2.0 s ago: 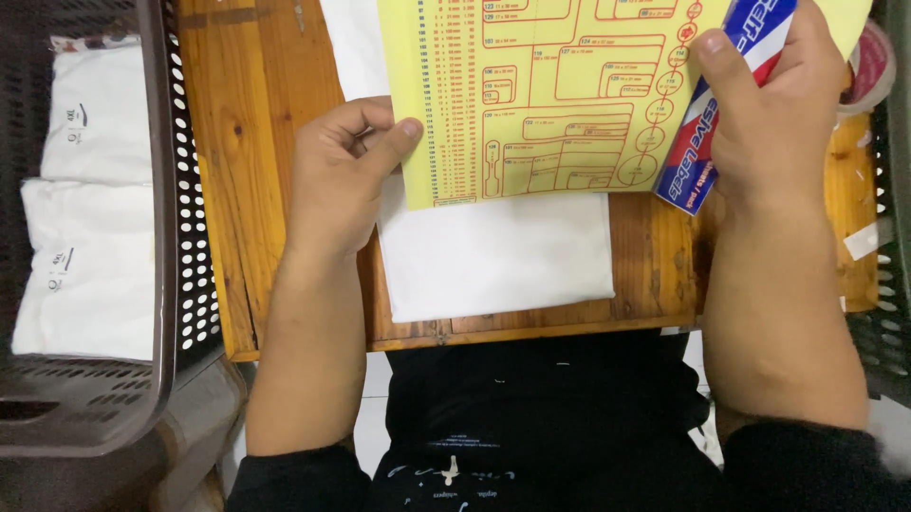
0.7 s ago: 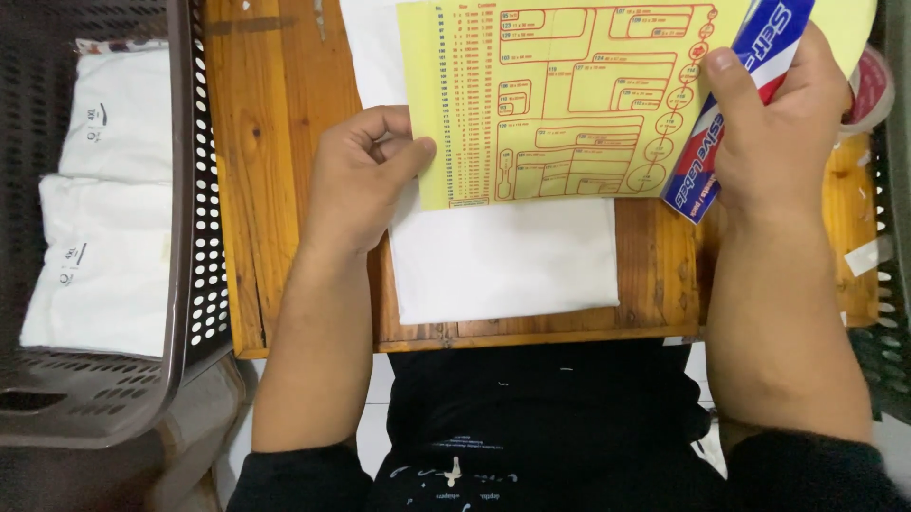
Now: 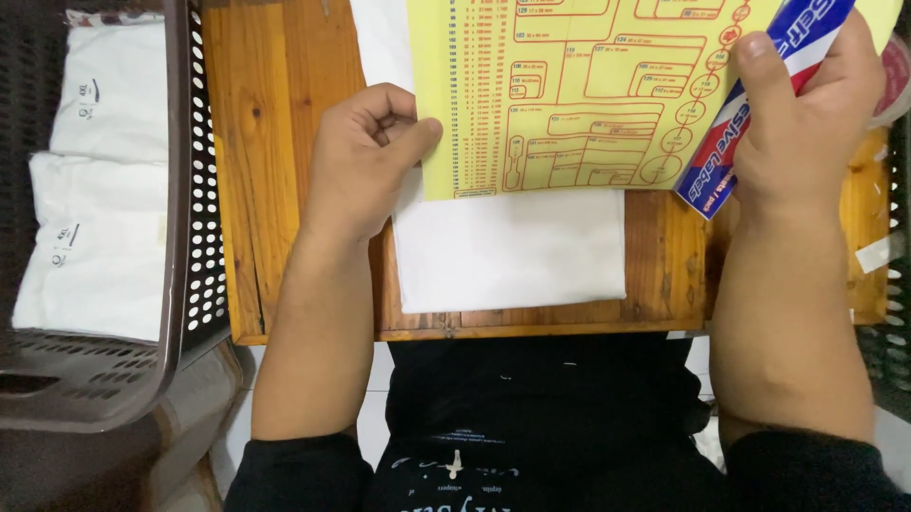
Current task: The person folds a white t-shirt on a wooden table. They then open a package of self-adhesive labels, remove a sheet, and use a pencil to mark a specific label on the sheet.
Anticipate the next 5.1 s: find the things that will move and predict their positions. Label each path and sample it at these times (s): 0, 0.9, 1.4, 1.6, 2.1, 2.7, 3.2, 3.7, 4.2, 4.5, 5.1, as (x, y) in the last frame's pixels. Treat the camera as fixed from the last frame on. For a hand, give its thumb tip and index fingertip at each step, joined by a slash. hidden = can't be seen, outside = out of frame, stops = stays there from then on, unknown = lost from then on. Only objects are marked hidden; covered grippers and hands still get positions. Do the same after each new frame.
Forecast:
left hand: (436, 126)/(429, 132) (435, 123)/(430, 132) (434, 122)/(427, 135) (433, 121)/(429, 134) (430, 114)/(424, 137) (420, 103)/(427, 113) (413, 93)/(419, 104) (410, 91)/(416, 108) (410, 92)/(419, 107) (408, 90)/(417, 105) (404, 89)/(410, 104)
right hand: (753, 36)/(778, 39) (751, 38)/(782, 21) (751, 36)/(780, 26) (751, 36)/(779, 20) (746, 36)/(774, 32) (756, 36)/(767, 28) (749, 55)/(750, 30) (735, 45)/(729, 28) (753, 40)/(763, 15) (750, 45)/(757, 15) (746, 47)/(728, 27)

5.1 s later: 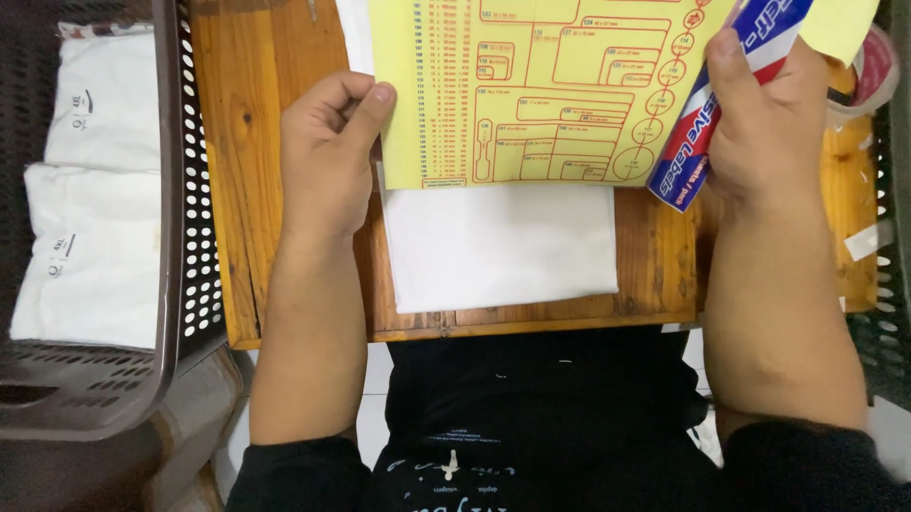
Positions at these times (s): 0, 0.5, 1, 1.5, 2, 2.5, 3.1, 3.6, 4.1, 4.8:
self-adhesive label package: (581, 60) (581, 58) (583, 61) (585, 60) (589, 59) (597, 56) (602, 61) (619, 48) (648, 33) (720, 22)
yellow sheet of white labels: (387, 54) (385, 49) (386, 51) (380, 54) (379, 58) (376, 57) (379, 59) (365, 59) (358, 57) (352, 54)
left hand: (387, 89)/(394, 104) (380, 88)/(390, 100) (381, 87)/(390, 98) (375, 87)/(381, 102) (362, 82)/(374, 97) (351, 78)/(360, 98) (384, 87)/(376, 87) (343, 74)/(343, 77) (290, 58)/(282, 52) (243, 65)/(221, 41)
right hand: (719, 37)/(702, 20) (721, 41)/(709, 27) (697, 55)/(707, 28) (697, 57)/(711, 28) (703, 56)/(715, 21) (708, 47)/(725, 11) (716, 39)/(732, 3) (726, 30)/outside (759, 2)/outside outside

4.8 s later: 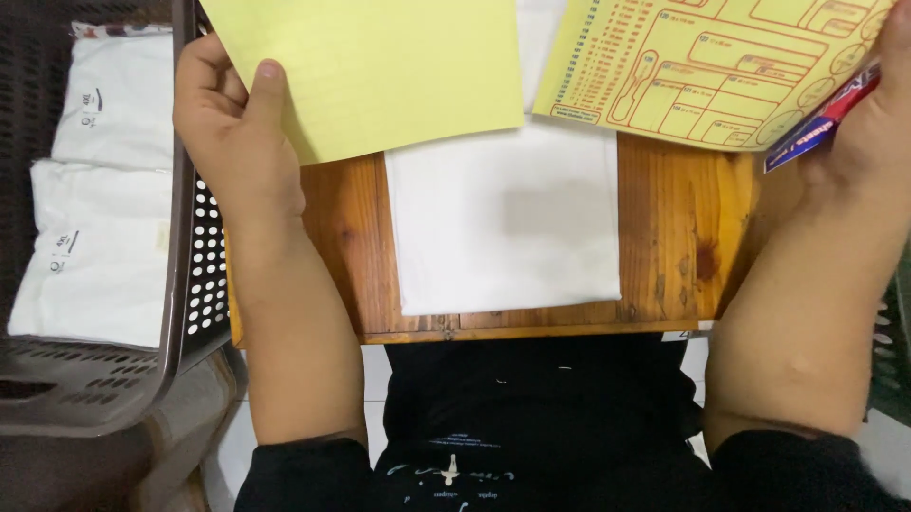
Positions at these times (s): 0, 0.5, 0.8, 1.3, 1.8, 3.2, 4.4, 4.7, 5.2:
self-adhesive label package: (726, 43) (659, 62) (619, 80) (597, 80) (591, 110) (588, 130) (590, 147) (593, 146) (600, 130)
yellow sheet of white labels: (384, 60) (524, 272) stops
left hand: (268, 67)/(249, 44) (366, 77)/(355, 41) (431, 140)/(427, 103) (418, 127)/(410, 95) (415, 132)/(431, 114) (433, 159)/(428, 130) (424, 182)/(429, 170) (431, 183)/(434, 157) (423, 128)/(424, 109)
right hand: (898, 8)/outside (775, 38)/(786, 12) (723, 52)/(743, 17) (724, 62)/(719, 37) (734, 69)/(722, 36) (731, 94)/(721, 61) (699, 113)/(694, 60) (698, 113)/(697, 61) (710, 103)/(719, 53)

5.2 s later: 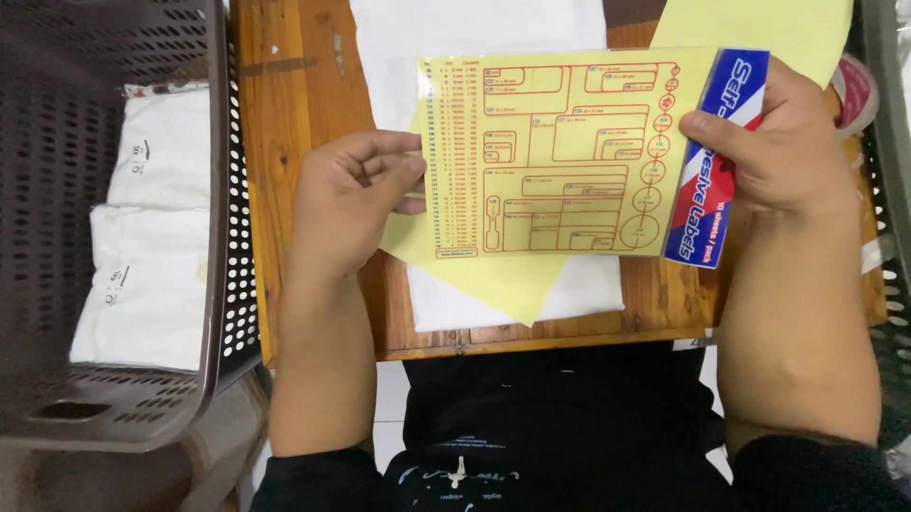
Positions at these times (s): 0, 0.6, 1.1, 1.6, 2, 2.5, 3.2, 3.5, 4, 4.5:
self-adhesive label package: (584, 154) (581, 153) (581, 159) (663, 85) (668, 74) (561, 234) (458, 154) stops
yellow sheet of white labels: (505, 282) (505, 282) (505, 282) (496, 208) (454, 184) (474, 129) (537, 116) (543, 110) (543, 116) (530, 110)
left hand: (421, 162)/(422, 145) (425, 158)/(420, 145) (456, 207)/(430, 84) (434, 182)/(394, 129) (349, 188)/(366, 184) (409, 205)/(424, 216) (460, 211)/(465, 140) (482, 218)/(479, 186) (485, 224)/(490, 184) (468, 207)/(468, 189)
right hand: (687, 122)/(693, 75) (682, 119)/(692, 74) (681, 117)/(694, 75) (799, 41)/(806, 21) (797, 41)/(820, 11) (606, 150)/(623, 138) (516, 207)/(520, 205) (483, 233)/(486, 216) (489, 231)/(496, 215) (519, 203)/(518, 195)

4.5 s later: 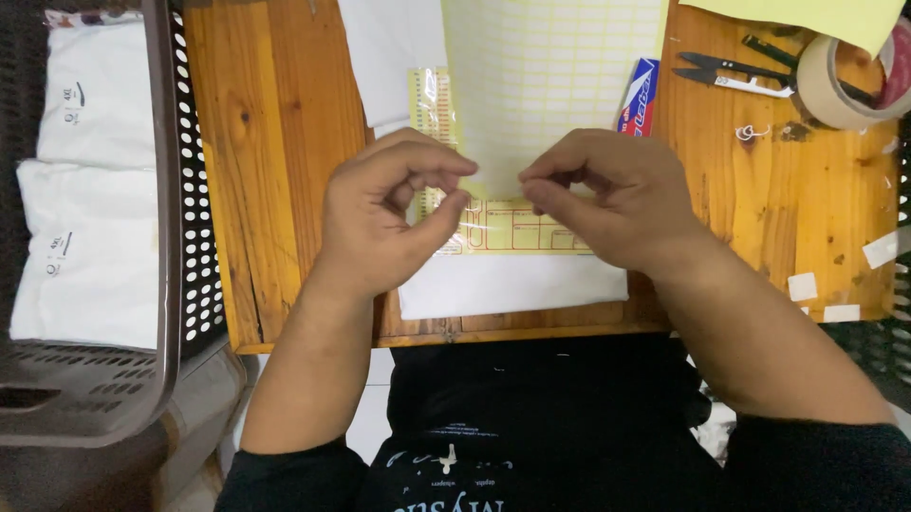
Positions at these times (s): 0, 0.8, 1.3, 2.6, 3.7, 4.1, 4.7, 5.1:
self-adhesive label package: (527, 225) (527, 225) (549, 180) outside outside outside outside outside
yellow sheet of white labels: (552, 74) (490, 53) (485, 53) (477, 51) (623, 195) stops
small white label sticker: hidden hidden (650, 139) hidden hidden outside outside outside
left hand: (469, 191)/(471, 170) (403, 150)/(411, 135) (382, 160)/(408, 147) (427, 86)/(386, 69) outside outside outside outside
right hand: (527, 187)/(527, 177) (590, 200)/(579, 189) (650, 162)/(643, 125) outside outside outside outside outside

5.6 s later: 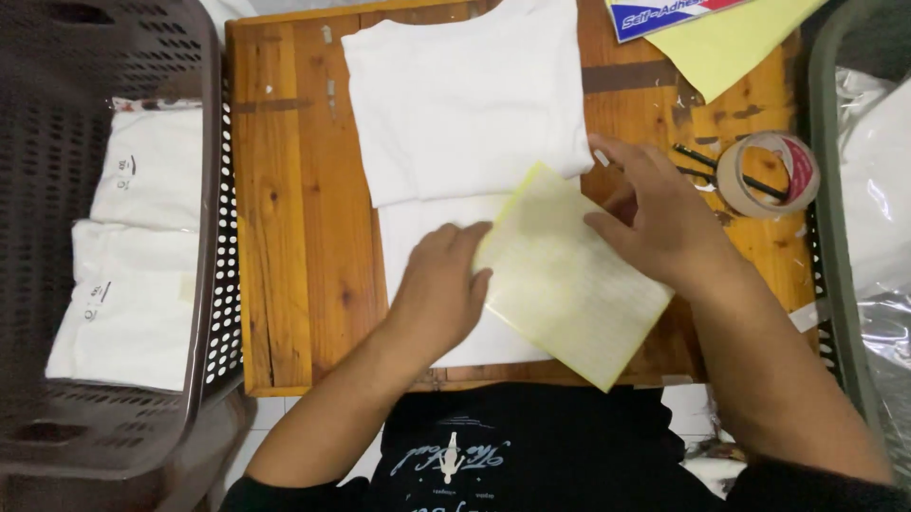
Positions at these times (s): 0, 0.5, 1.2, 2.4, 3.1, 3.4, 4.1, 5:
yellow sheet of white labels: (569, 277) (616, 302) (616, 302) (616, 302) (643, 277) (647, 277) (646, 276) (632, 272)
small white label sticker: (601, 158) hidden hidden (454, 133) hidden hidden hidden hidden
left hand: (487, 274)/(487, 226) (489, 250)/(473, 190) (505, 185)/(489, 119) (437, 136)/(436, 130) (541, 295)/(539, 306) (542, 295)/(537, 303) (539, 291)/(532, 302) (530, 262)/(542, 251)
right hand: (594, 222)/(597, 141) (678, 220)/(688, 157) (493, 137)/(498, 97) (471, 144)/(476, 134) (590, 299)/(588, 263) (589, 295)/(592, 261) (587, 296)/(590, 260) (628, 268)/(672, 208)

